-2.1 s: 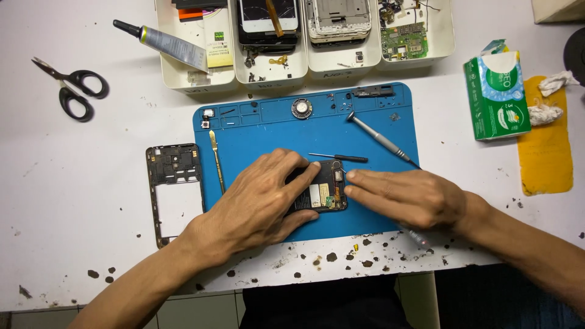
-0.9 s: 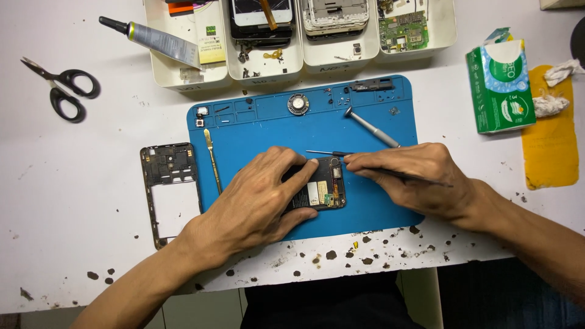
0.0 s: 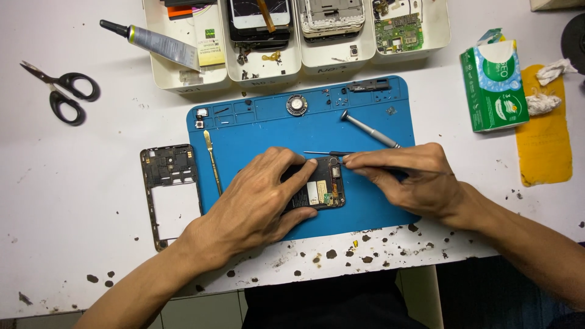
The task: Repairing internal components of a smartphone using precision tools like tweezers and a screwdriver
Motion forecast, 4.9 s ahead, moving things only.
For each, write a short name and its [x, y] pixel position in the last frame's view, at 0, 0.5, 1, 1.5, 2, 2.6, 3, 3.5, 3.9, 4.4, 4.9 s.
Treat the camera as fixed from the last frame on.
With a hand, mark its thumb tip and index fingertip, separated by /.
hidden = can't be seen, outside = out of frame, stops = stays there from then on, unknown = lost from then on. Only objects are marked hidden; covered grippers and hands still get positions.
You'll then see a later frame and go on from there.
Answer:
black tweezers: [397, 168] [403, 157] [401, 148] [400, 153] [398, 158] [400, 165] [392, 207] [402, 163] [427, 171] [449, 200] [441, 207]
opened black smartphone: [292, 186] [292, 186] [292, 186] [292, 186] [291, 186] [291, 186] [291, 186] [289, 186] [294, 189] [300, 198] [312, 211]
small coin vibration motor: [334, 162] [334, 162] [334, 162] [334, 162] [333, 161] [332, 160] [332, 159] [334, 162] [343, 168] [349, 177] [349, 193]
left hand: [312, 209]/[314, 165] [317, 213]/[329, 165] [318, 210]/[328, 163] [317, 214]/[321, 159] [313, 206]/[313, 175] [302, 190]/[317, 171] [306, 192]/[316, 172] [298, 188]/[315, 172] [313, 196]/[321, 178] [317, 196]/[325, 185] [326, 212]/[335, 201]
right hand: [362, 165]/[352, 166] [362, 163]/[353, 149] [362, 160]/[352, 152] [362, 163]/[352, 151] [361, 169]/[352, 153] [362, 172]/[354, 154] [363, 196]/[348, 177] [366, 176]/[357, 159] [379, 181]/[369, 169] [390, 192]/[377, 186] [381, 201]/[371, 194]

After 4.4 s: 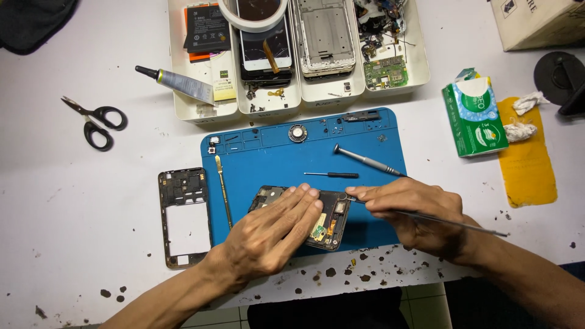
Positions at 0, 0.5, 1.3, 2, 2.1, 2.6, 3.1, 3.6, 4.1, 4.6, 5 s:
black tweezers: [428, 217] [421, 221] [431, 176] [397, 168] [396, 168] [362, 172] [253, 180] [242, 202] [236, 212] [233, 205] [233, 205]
opened black smartphone: [298, 216] [308, 227] [290, 206] [291, 209] [293, 208] [290, 211] [290, 211] [290, 211] [290, 211] [290, 211] [294, 205]
small coin vibration motor: [342, 196] [341, 210] hidden hidden hidden hidden hidden hidden hidden hidden hidden
left hand: [313, 214]/[320, 204] [321, 228]/[329, 218] [308, 216]/[320, 198] [306, 236]/[314, 194] [306, 234]/[316, 193] [227, 162]/[223, 156] [200, 161]/[201, 149] [215, 177]/[212, 158] [215, 177]/[211, 153] [209, 178]/[210, 153] [221, 182]/[215, 155]
right hand: [377, 209]/[365, 204] [369, 218]/[360, 211] [392, 194]/[381, 186] [374, 197]/[371, 173] [373, 198]/[370, 173] [347, 193]/[333, 188] [239, 205]/[234, 149] [225, 205]/[229, 197] [222, 212]/[227, 201] [237, 219]/[235, 194] [333, 233]/[312, 170]

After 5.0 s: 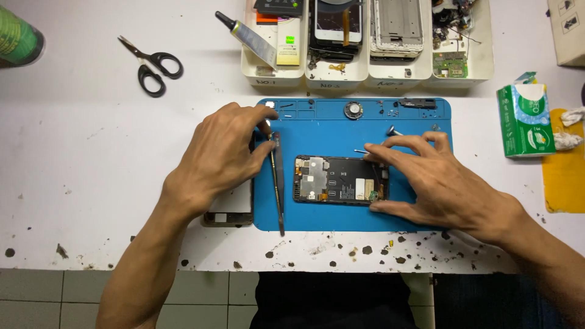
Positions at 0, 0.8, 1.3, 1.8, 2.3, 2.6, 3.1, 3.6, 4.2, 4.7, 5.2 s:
left hand: [275, 146]/[274, 118] [258, 99]/[226, 134] [243, 83]/[240, 90] [243, 86]/[232, 95] [249, 87]/[237, 93] [251, 88]/[239, 96] [255, 90]/[244, 99] [385, 176]/[389, 153] [390, 186]/[395, 149] [380, 166]/[384, 149] [389, 175]/[393, 157]
right hand: [376, 213]/[368, 147] [482, 96]/[469, 91] [425, 130]/[426, 121] [382, 170]/[374, 148] [381, 172]/[375, 155] [384, 174]/[379, 159] [388, 179]/[388, 166] [397, 174]/[395, 166] [395, 182]/[393, 176] [398, 185]/[396, 172] [403, 172]/[396, 172]

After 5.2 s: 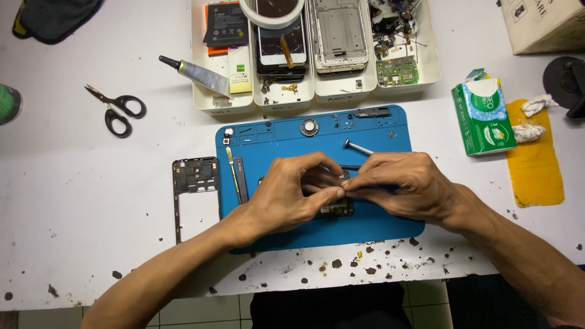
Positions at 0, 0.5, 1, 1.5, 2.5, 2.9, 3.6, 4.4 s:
small coin vibration motor: hidden [344, 182] [346, 196] [348, 192] [353, 185] stops
left hand: [340, 190]/[343, 173] [339, 188]/[340, 171] [340, 190]/[342, 178] [331, 181]/[334, 160] [320, 153]/[325, 154] [317, 145]/[293, 173] [318, 150]/[319, 142] [315, 164]/[316, 157]
right hand: [351, 187]/[342, 189] [349, 182]/[342, 180] [350, 195]/[339, 175] [352, 190]/[345, 187] [358, 183]/[350, 182] [361, 191]/[359, 180] stops

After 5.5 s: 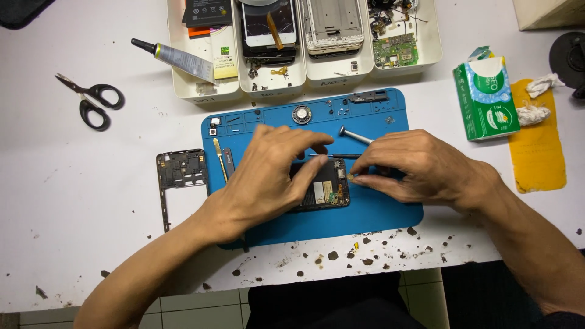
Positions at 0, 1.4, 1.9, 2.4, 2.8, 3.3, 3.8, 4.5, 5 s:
small coin vibration motor: [351, 177] hidden hidden hidden [339, 168] [338, 175] [338, 175] [338, 177] hidden
left hand: [326, 161]/[333, 144] [335, 178]/[346, 149] [335, 172]/[343, 145] [275, 143]/[261, 171] [256, 142]/[240, 154] [245, 130]/[248, 121] [244, 132]/[249, 120] [219, 128]/[240, 126] [230, 134]/[243, 130]
right hand: [357, 184]/[353, 173] [368, 153]/[384, 171] [351, 172]/[342, 169] [359, 149]/[354, 146] [344, 167]/[340, 161] [345, 178]/[334, 177] stops

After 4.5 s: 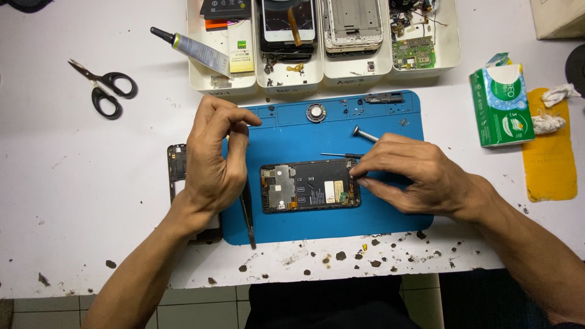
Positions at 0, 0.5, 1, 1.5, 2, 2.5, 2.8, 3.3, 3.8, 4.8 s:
left hand: [237, 122]/[259, 121] [248, 128]/[260, 124] [308, 217]/[312, 174] [307, 214]/[307, 168] [307, 213]/[306, 168] [307, 213]/[307, 166] [303, 201]/[305, 139] [321, 166]/[324, 146] [346, 177]/[360, 142] [345, 174]/[356, 150]

